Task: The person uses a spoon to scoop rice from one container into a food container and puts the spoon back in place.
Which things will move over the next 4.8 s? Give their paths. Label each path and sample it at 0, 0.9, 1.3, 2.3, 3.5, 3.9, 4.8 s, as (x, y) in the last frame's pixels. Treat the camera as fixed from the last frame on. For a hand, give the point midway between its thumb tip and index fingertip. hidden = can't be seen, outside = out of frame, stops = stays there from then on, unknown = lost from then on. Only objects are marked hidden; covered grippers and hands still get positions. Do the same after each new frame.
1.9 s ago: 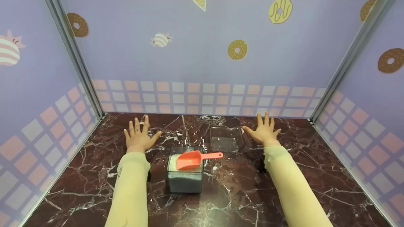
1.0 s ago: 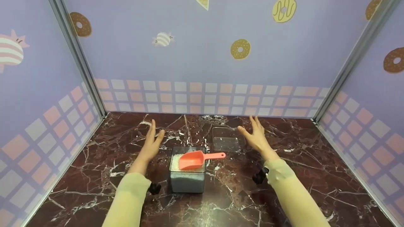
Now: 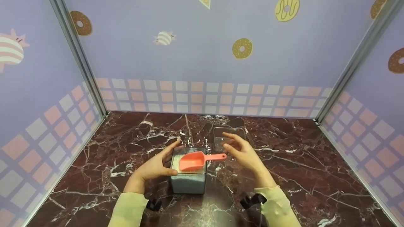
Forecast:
orange plastic scoop: (199, 160) (199, 160) (199, 160) (200, 159) (205, 151) (205, 152) (200, 158)
right hand: (221, 138) (215, 151) (215, 154) (216, 153) (218, 142) (210, 141) (209, 151)

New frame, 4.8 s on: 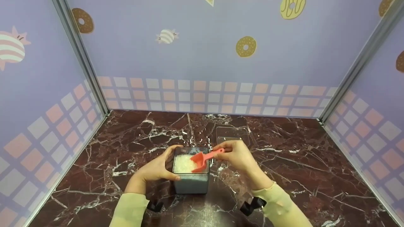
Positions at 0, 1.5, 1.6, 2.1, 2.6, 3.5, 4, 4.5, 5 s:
orange plastic scoop: (203, 158) (200, 160) (200, 159) (201, 157) (202, 157) (225, 140) (238, 133) (242, 138) (246, 138)
right hand: (212, 151) (212, 153) (213, 152) (214, 151) (215, 152) (238, 137) (251, 134) (253, 137) (255, 136)

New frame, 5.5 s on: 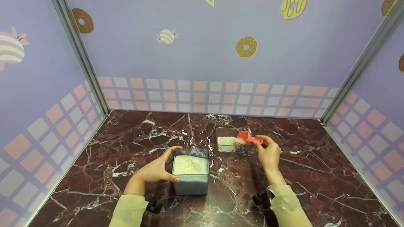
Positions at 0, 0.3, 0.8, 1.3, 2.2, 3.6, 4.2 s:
orange plastic scoop: (247, 137) (248, 138) (247, 138) (245, 137) (231, 134) (202, 156) (195, 157)
right hand: (253, 136) (251, 136) (250, 136) (256, 138) (246, 133) (212, 148) (205, 149)

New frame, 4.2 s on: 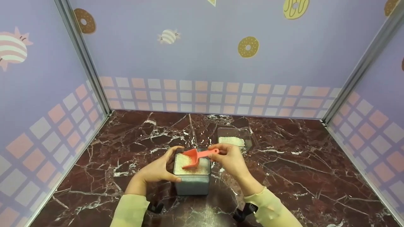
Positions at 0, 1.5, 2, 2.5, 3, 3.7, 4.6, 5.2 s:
orange plastic scoop: (196, 157) (199, 155) (203, 153) (213, 145) (235, 133) (242, 137) (252, 136) (251, 135)
right hand: (207, 149) (214, 149) (214, 150) (224, 143) (247, 134) (252, 136) (261, 134) (256, 133)

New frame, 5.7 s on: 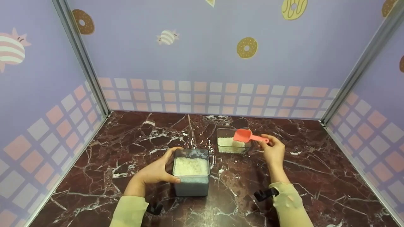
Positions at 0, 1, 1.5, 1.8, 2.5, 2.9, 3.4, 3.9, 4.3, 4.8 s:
orange plastic scoop: (249, 136) (233, 132) (212, 149) (206, 152) (203, 157) (199, 158) (194, 158) (195, 158) (195, 157) (200, 156)
right hand: (258, 135) (247, 131) (227, 142) (212, 145) (209, 149) (207, 149) (203, 150) (205, 150) (208, 150) (213, 150)

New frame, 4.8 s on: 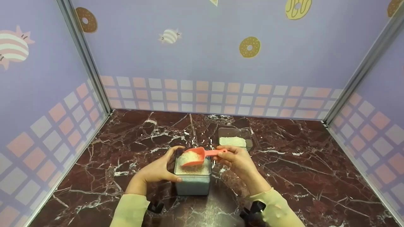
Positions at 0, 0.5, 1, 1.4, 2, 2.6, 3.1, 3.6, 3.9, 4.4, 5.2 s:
orange plastic scoop: (201, 155) (205, 154) (213, 148) (230, 136) (247, 133) (251, 134) (249, 133) (248, 134) (244, 131) (235, 132) (208, 159)
right hand: (215, 149) (218, 148) (228, 143) (246, 134) (259, 132) (257, 133) (254, 133) (258, 133) (257, 132) (250, 132) (218, 149)

